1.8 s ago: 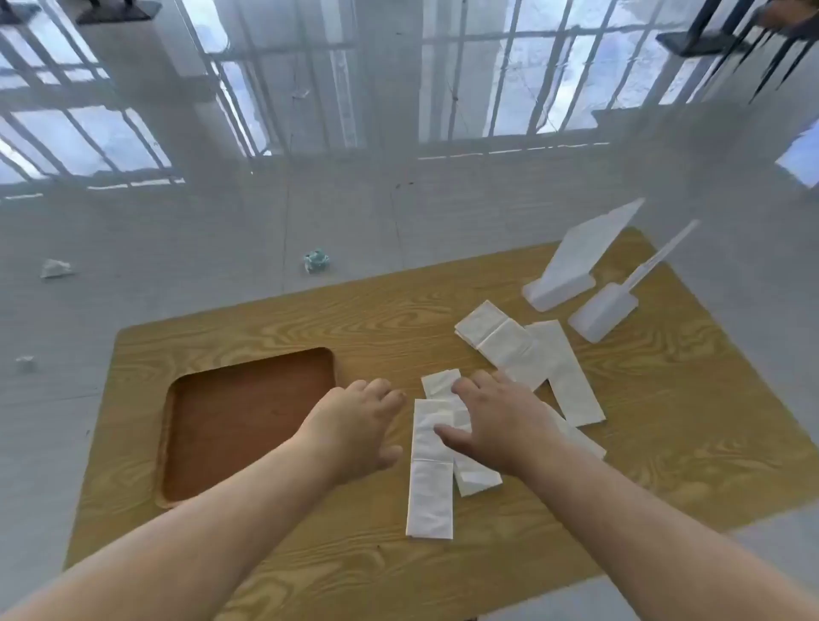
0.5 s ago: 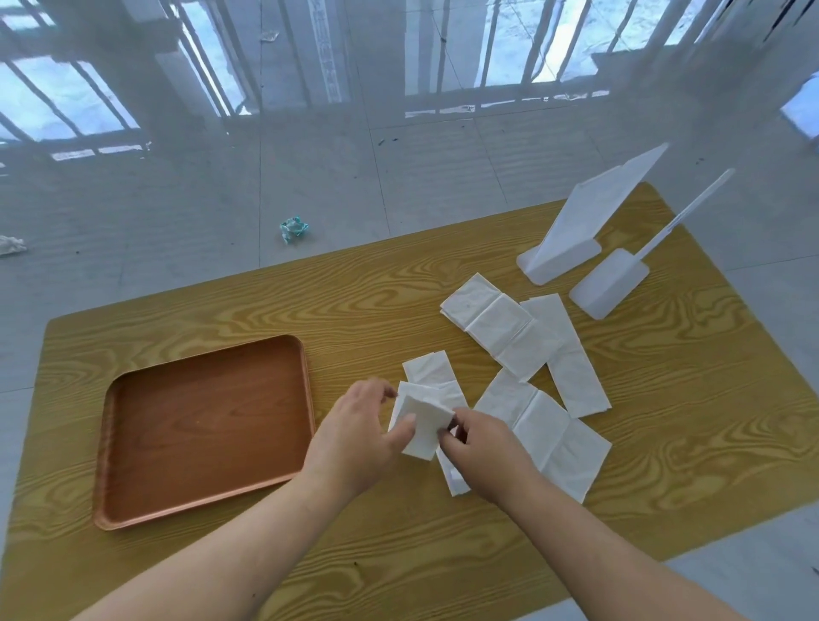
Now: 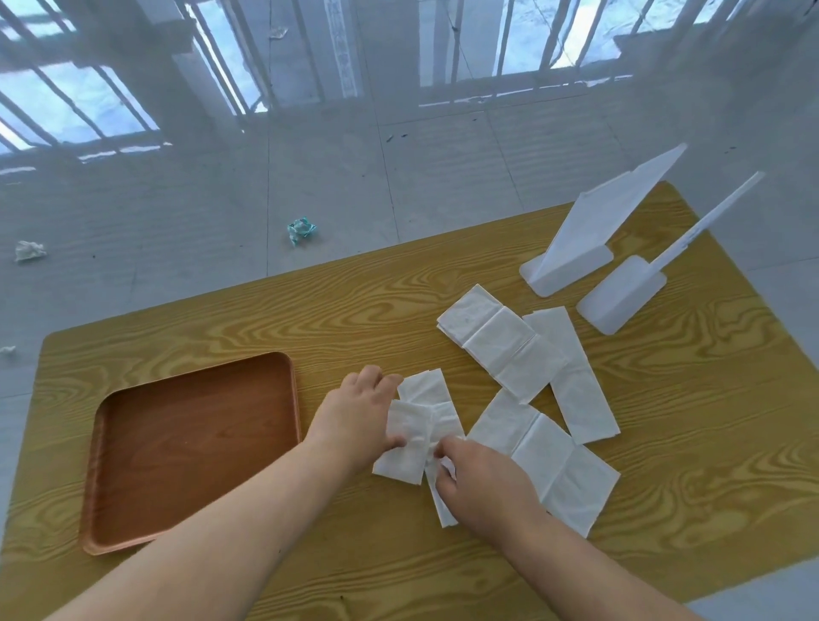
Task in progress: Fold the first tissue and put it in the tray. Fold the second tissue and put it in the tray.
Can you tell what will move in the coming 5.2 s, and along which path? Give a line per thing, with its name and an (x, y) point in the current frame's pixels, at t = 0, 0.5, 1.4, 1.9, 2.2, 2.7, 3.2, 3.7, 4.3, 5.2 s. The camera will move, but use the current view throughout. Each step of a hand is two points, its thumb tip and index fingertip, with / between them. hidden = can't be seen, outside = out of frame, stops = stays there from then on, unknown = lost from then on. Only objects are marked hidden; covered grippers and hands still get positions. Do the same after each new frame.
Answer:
white paper tissue: (406, 442) (398, 445) (378, 449) (385, 453) (349, 414) (194, 428) (185, 451) (192, 453) stops
white paper tissue: (444, 429) (444, 429) (444, 429) (444, 429) (444, 429) (444, 429) (444, 429) (444, 429) (395, 414) (386, 404)
left hand: (411, 433)/(398, 368) (388, 423)/(390, 407) (384, 447)/(373, 391) (374, 436)/(372, 422) (344, 422)/(347, 395) (172, 429)/(176, 433) (165, 449)/(149, 478) (174, 451)/(156, 470) (363, 478)/(372, 441) (390, 421)/(384, 411)
right hand: (436, 457)/(431, 448) (429, 439)/(445, 404) (398, 466)/(400, 455) (410, 457)/(427, 423) (364, 413)/(398, 396) (226, 426)/(214, 421) (216, 428)/(223, 444) (236, 427)/(250, 438) (379, 454)/(383, 410) (394, 442)/(386, 440)

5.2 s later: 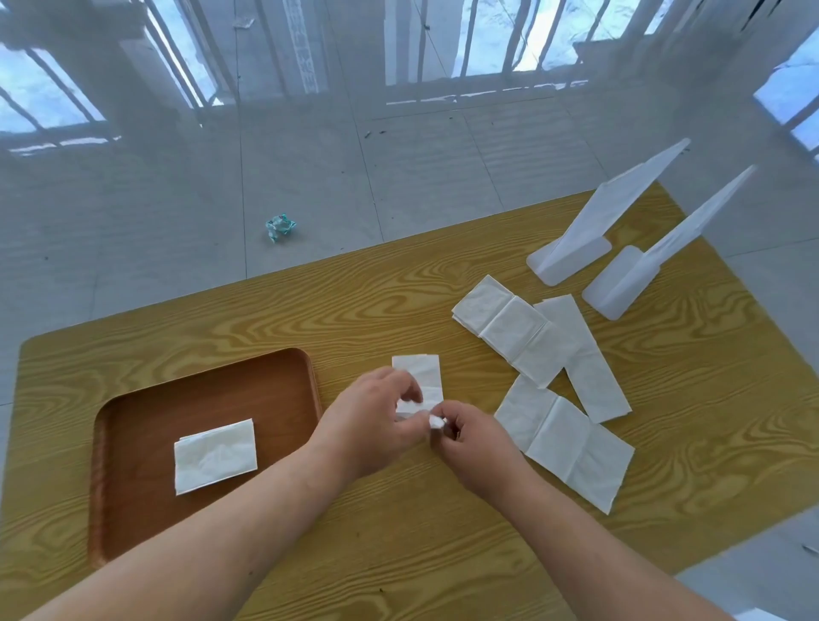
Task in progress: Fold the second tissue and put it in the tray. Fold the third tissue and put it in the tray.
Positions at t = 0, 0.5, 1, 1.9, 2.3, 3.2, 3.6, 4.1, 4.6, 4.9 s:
white paper tissue: (420, 394) (423, 390) (416, 386) (214, 450) (209, 459) (216, 458) stops
white paper tissue: (563, 439) (563, 439) (563, 439) (563, 439) (563, 439) (563, 439) (545, 431) (417, 407) stops
left hand: (429, 410)/(420, 401) (420, 427)/(420, 403) (426, 415)/(417, 416) (190, 445)/(192, 460) (185, 451)/(167, 478) (419, 446)/(418, 381) (465, 463)/(479, 417) (385, 450)/(380, 407) (387, 403)/(363, 394) (369, 400)/(370, 380)
right hand: (429, 432)/(421, 429) (450, 413)/(441, 408) (421, 394)/(412, 406) (245, 440)/(247, 442) (241, 437)/(252, 449) (478, 411)/(499, 379) (513, 453)/(525, 423) (430, 451)/(422, 412) (451, 454)/(437, 413) (445, 453)/(433, 412)

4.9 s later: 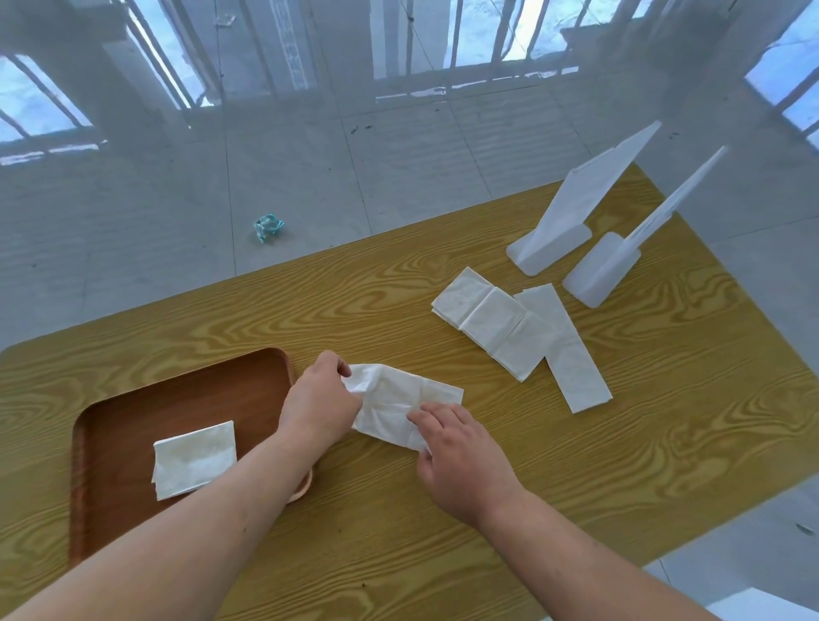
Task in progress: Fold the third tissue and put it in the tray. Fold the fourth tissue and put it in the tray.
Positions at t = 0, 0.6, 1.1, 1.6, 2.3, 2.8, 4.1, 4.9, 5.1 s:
white paper tissue: (399, 406) (403, 409) (415, 408) (415, 413) (428, 409) (415, 406) (251, 450) (195, 462) (195, 462)
white paper tissue: (493, 321) (493, 321) (493, 321) (493, 321) (493, 321) (493, 321) (493, 321) (414, 404) (406, 405)
left hand: (348, 396)/(348, 376) (363, 401)/(341, 405) (400, 391)/(400, 363) (400, 404)/(376, 396) (420, 422)/(400, 402) (379, 424)/(389, 407) (227, 429)/(213, 436) (386, 406)/(377, 361) (384, 408)/(362, 355)
right hand: (424, 447)/(411, 406) (432, 454)/(421, 417) (428, 450)/(416, 413) (433, 455)/(417, 426) (457, 448)/(438, 409) (424, 417)/(420, 378) (295, 411)/(305, 407) (393, 494)/(384, 436) (406, 478)/(402, 419)

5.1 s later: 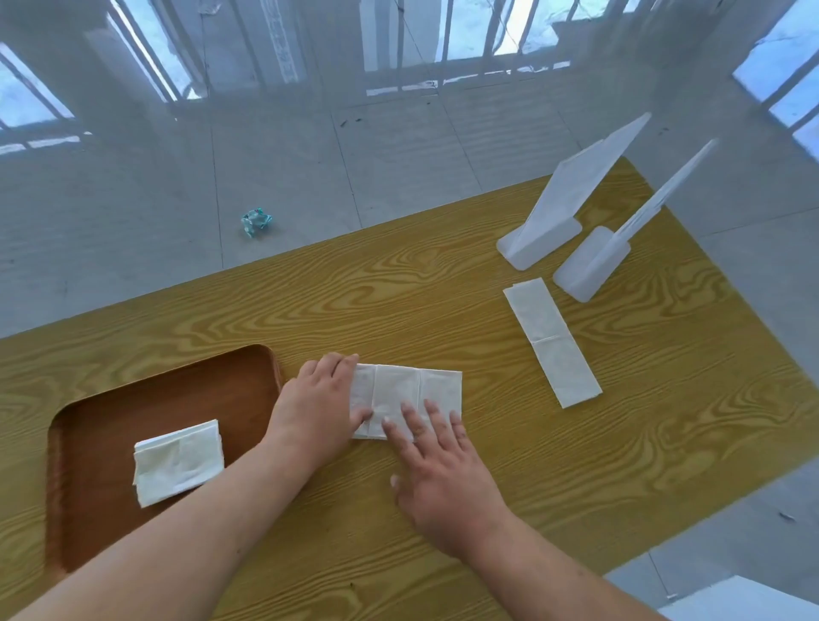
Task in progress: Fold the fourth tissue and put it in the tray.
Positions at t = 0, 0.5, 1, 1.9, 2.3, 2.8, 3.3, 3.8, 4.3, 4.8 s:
white paper tissue: (395, 401) (397, 405) (421, 399) (422, 412) (421, 412) (400, 424) (280, 434) (189, 455) (186, 456) (175, 464)
left hand: (372, 405)/(350, 351) (362, 396)/(353, 379) (394, 372)/(372, 377) (420, 414)/(396, 408) (409, 423)/(392, 413) (369, 432)/(364, 427) (254, 444)/(256, 424) (153, 477)/(149, 477) (146, 466)/(111, 473) (361, 418)/(349, 359)
right hand: (394, 475)/(390, 416) (393, 469)/(405, 405) (418, 465)/(429, 404) (445, 451)/(437, 414) (445, 446)/(437, 413) (404, 432)/(418, 373) (292, 427)/(282, 426) (204, 454)/(203, 461) (206, 448)/(217, 463) (391, 389)/(406, 348)

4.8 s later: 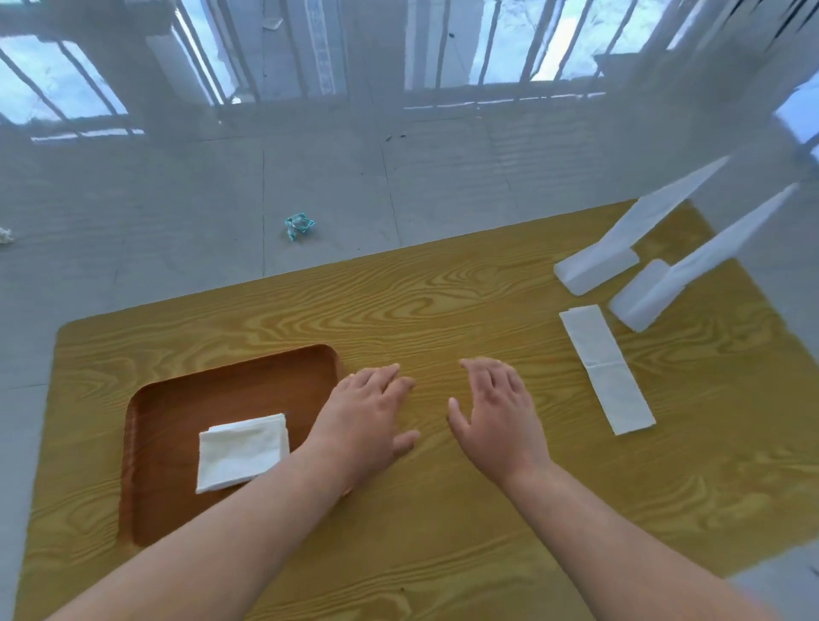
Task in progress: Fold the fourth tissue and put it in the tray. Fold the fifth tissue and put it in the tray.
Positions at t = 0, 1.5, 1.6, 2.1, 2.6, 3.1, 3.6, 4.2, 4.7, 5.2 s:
white paper tissue: (607, 366) (437, 432) (437, 432) (448, 429) (484, 428) (488, 426) (382, 417) (233, 455) (233, 454) (216, 460)
left hand: (423, 426)/(411, 368) (413, 433)/(388, 397) (410, 429)/(392, 415) (409, 429)/(399, 420) (482, 408)/(455, 395) (471, 421)/(472, 400) (365, 415)/(357, 404) (216, 446)/(198, 469) (217, 448)/(195, 469) (208, 415)/(184, 396)
right hand: (453, 400)/(467, 362) (477, 457)/(452, 422) (477, 460)/(453, 424) (486, 474)/(467, 440) (535, 447)/(529, 416) (506, 446)/(508, 404) (401, 415)/(393, 410) (265, 445)/(279, 460) (267, 441)/(284, 455) (225, 420)/(259, 393)

